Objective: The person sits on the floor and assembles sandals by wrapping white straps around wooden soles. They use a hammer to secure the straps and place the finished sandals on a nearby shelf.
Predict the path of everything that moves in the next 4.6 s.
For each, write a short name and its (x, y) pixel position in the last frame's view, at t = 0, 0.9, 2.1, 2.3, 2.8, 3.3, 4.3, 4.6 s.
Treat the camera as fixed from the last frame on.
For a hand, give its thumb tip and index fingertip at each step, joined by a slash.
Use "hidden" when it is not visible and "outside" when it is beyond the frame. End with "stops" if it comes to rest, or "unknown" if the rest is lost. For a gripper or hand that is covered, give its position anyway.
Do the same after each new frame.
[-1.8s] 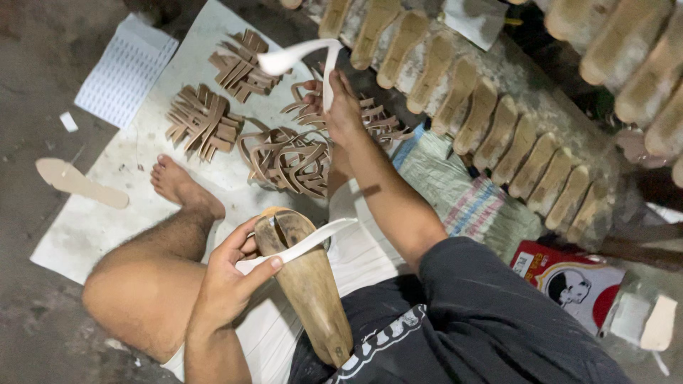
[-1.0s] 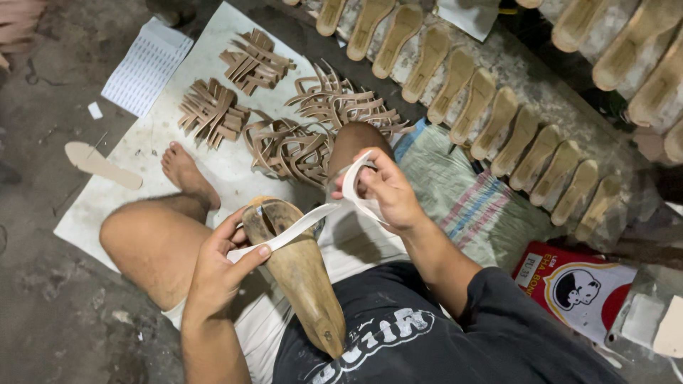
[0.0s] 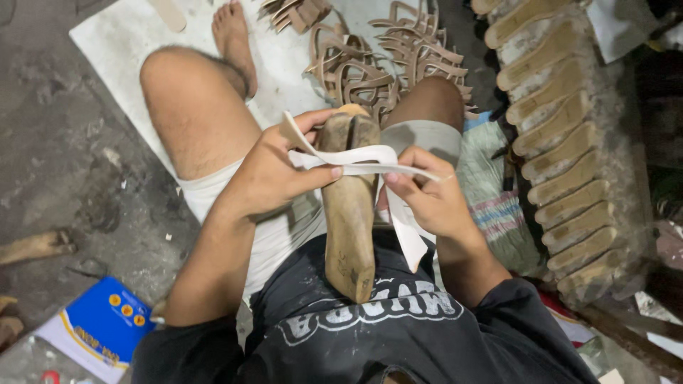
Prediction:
wooden shoe last: (349, 205) (333, 210) (356, 203) stops
tan sandal sole: (352, 110) (333, 107) (364, 107) (362, 106) (364, 106) (368, 111) (353, 117) (354, 115)
white sandal strap: (357, 169) (325, 162) (375, 166) (373, 166) (376, 165) (380, 170) (374, 178) (368, 170)
white sandal strap: (374, 156) (360, 165) (496, 116) (479, 134) (386, 179) (366, 179) (357, 168) (356, 181)
left hand: (339, 177)/(341, 115) (317, 169)/(326, 112) (349, 170)/(361, 115) (347, 172)/(359, 114) (349, 170)/(360, 112) (353, 178)/(363, 119) (351, 191)/(354, 125) (354, 182)/(352, 122)
right hand: (386, 176)/(389, 179) (362, 177)/(362, 179) (559, 109)/(564, 100) (519, 114)/(513, 113) (421, 146)/(414, 145) (378, 167)/(385, 154) (412, 168)/(399, 150) (441, 169)/(414, 139)

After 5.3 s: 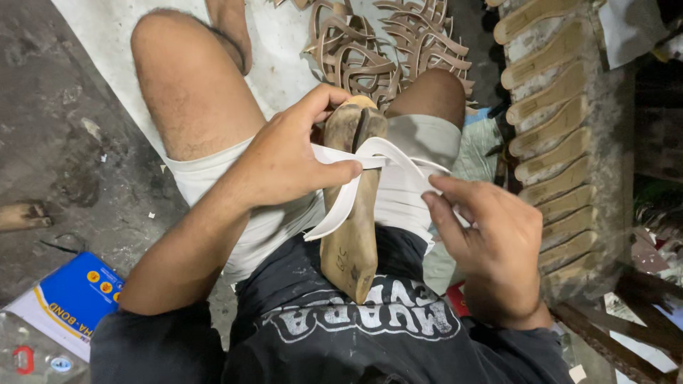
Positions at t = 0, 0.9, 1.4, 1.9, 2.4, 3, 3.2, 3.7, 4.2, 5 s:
wooden shoe last: (352, 201) (355, 203) (358, 208) (367, 214) (365, 213) (362, 209) (357, 211) (362, 212) (362, 222) (360, 223)
tan sandal sole: (361, 101) (364, 110) (370, 113) (346, 196) (342, 202) (369, 116) (360, 120) (367, 129) (351, 156) (348, 153)
white sandal strap: (368, 161) (364, 172) (365, 174) (378, 179) (378, 177) (362, 178) (358, 181) (369, 189) (364, 202) (356, 202)
white sandal strap: (376, 147) (383, 158) (385, 157) (412, 171) (413, 167) (388, 159) (381, 163) (382, 173) (357, 192) (364, 191)
left hand: (356, 170)/(357, 108) (351, 186)/(358, 121) (340, 181)/(361, 123) (331, 161)/(341, 153) (333, 155)/(335, 155) (315, 150)/(321, 144) (320, 149)/(312, 141) (343, 180)/(355, 145) (351, 213)/(361, 165) (355, 210)/(358, 165)
right hand: (430, 199)/(439, 181) (389, 173)/(400, 163) (394, 179)/(411, 171) (426, 184)/(437, 172) (424, 175)/(433, 163) (394, 177)/(409, 167) (385, 178)/(402, 170) (395, 190)/(407, 181) (404, 193)/(406, 185) (393, 171)/(401, 155)

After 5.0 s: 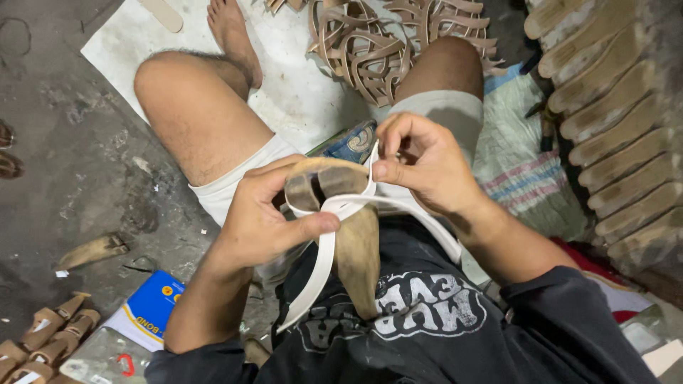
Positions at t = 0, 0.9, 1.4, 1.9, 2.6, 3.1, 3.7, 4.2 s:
wooden shoe last: (347, 235) (352, 210) (349, 216) (355, 212) (353, 219) stops
tan sandal sole: (323, 163) (350, 108) (343, 120) (359, 109) (354, 123) (351, 122) (355, 114) (342, 122)
white sandal strap: (341, 211) (342, 170) (336, 180) (342, 168) (337, 183) (333, 183) (337, 177) (329, 182)
white sandal strap: (347, 201) (372, 154) (365, 168) (375, 157) (373, 173) (368, 170) (362, 168) (355, 173)
left hand: (338, 223)/(338, 173) (342, 223)/(315, 189) (334, 230)/(323, 228) (323, 220)/(337, 220) (337, 218)/(319, 231) (340, 222)/(320, 228) (332, 207)/(313, 228) (326, 225)/(310, 232)
right hand: (378, 171)/(385, 151) (397, 164)/(395, 169) (388, 178)/(389, 181) (390, 164)/(404, 173) (385, 175)/(402, 183) (385, 180)/(397, 180) (377, 176)/(392, 181) (382, 204)/(384, 204)

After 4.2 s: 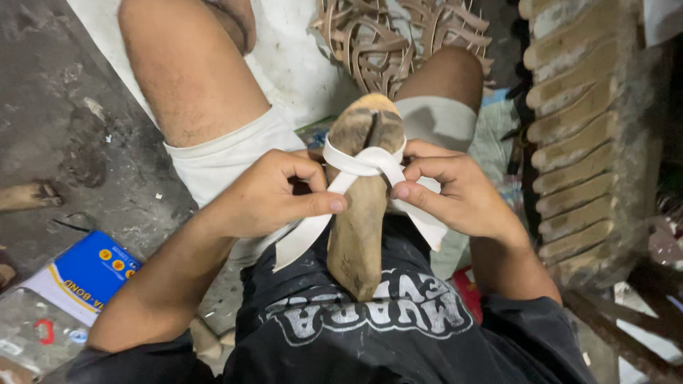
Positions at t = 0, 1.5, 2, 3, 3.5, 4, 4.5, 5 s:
wooden shoe last: (361, 203) (296, 222) (302, 220) (306, 271) (285, 317) (366, 204) (388, 217) (398, 228)
tan sandal sole: (374, 102) (324, 181) (324, 180) (273, 242) (270, 327) (373, 106) (364, 187) (375, 202)
white sandal strap: (347, 163) (283, 151) (285, 161) (299, 236) (319, 332) (336, 167) (405, 147) (430, 154)
white sandal strap: (376, 158) (309, 175) (302, 192) (327, 271) (360, 297) (361, 177) (380, 194) (396, 198)
left hand: (336, 207)/(316, 211) (255, 205)/(316, 184) (251, 211)/(332, 194) (300, 288)/(354, 243) (297, 293)/(323, 271) (350, 226)/(347, 190) (352, 202)/(354, 203) (357, 190)/(366, 200)
right hand: (399, 195)/(398, 195) (366, 178)/(361, 176) (357, 193)/(353, 195) (356, 242)/(352, 237) (376, 287)/(362, 266) (449, 185)/(423, 87) (414, 102)/(421, 120) (450, 112)/(453, 130)

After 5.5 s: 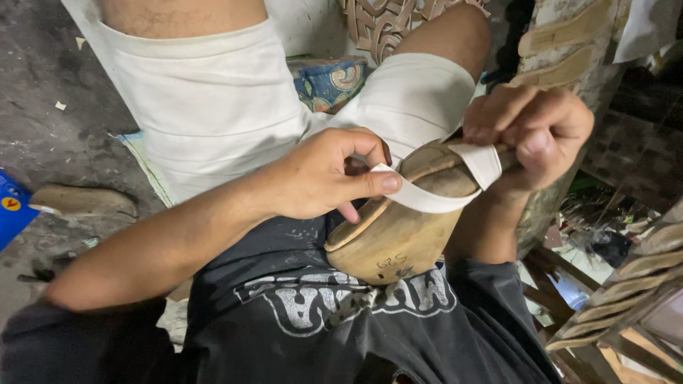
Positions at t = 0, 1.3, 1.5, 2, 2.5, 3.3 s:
wooden shoe last: (411, 219) (440, 170) (422, 154) (405, 129) (376, 87) (443, 53)
tan sandal sole: (397, 179) (443, 163) (420, 149) (400, 122) (368, 75) (439, 42)
white sandal strap: (480, 163) (471, 156) (463, 152) (433, 126) (427, 91) (511, 70)
white sandal strap: (427, 199) (403, 161) (418, 148) (407, 122) (383, 85) (459, 58)
left hand: (395, 181)/(380, 189) (400, 206)/(417, 115) (409, 178)/(409, 127) (403, 118)/(381, 58) (355, 18)/(312, 11) outside
right hand: (537, 133)/(522, 138) (519, 121)/(521, 118) (452, 129)/(452, 126) (437, 130)/(436, 134) (449, 119)/(450, 129) (508, 208)/(482, 189)

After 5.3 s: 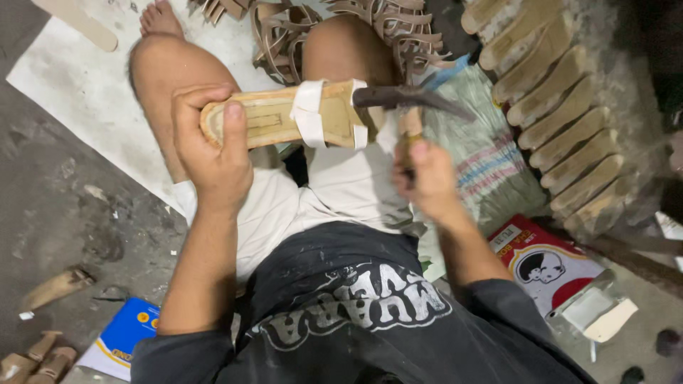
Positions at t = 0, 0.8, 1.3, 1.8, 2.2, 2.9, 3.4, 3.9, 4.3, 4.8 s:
wooden shoe last: (288, 119) (289, 119) (287, 114) (294, 117) (293, 118) (296, 115) (257, 114) (265, 147) (216, 131) (316, 227)
tan sandal sole: (284, 115) (283, 116) (279, 112) (288, 115) (287, 114) (292, 111) (263, 104) outside outside (110, 93)
white sandal strap: (360, 94) (353, 96) (350, 93) (357, 92) (357, 87) (354, 94) (347, 121) (217, 96) (157, 83) outside
white sandal strap: (308, 112) (300, 115) (297, 110) (305, 111) (310, 109) (314, 108) (286, 95) (245, 77) (184, 56) (29, 3)
hammer with wooden handle: (412, 119) (446, 179) (413, 156) (497, 142) (380, 128) (566, 242) (443, 119) hidden hidden hidden
left hand: (233, 104)/(224, 101) (225, 102)/(217, 100) (224, 102)/(215, 96) (226, 105)/(217, 96) (234, 102)/(222, 93) (245, 102)/(232, 93) (332, 147)/(323, 57) (151, 112)/(279, 39) (75, 95)/(200, 19) outside
right hand: (420, 147)/(402, 162) (433, 203)/(405, 203) (431, 188)/(403, 201) (487, 163)/(447, 160) (417, 157)/(406, 159) (397, 163)/(409, 165) (433, 125)/(437, 128) (424, 115)/(433, 103) (273, 211)/(263, 137) (375, 240)/(335, 217)

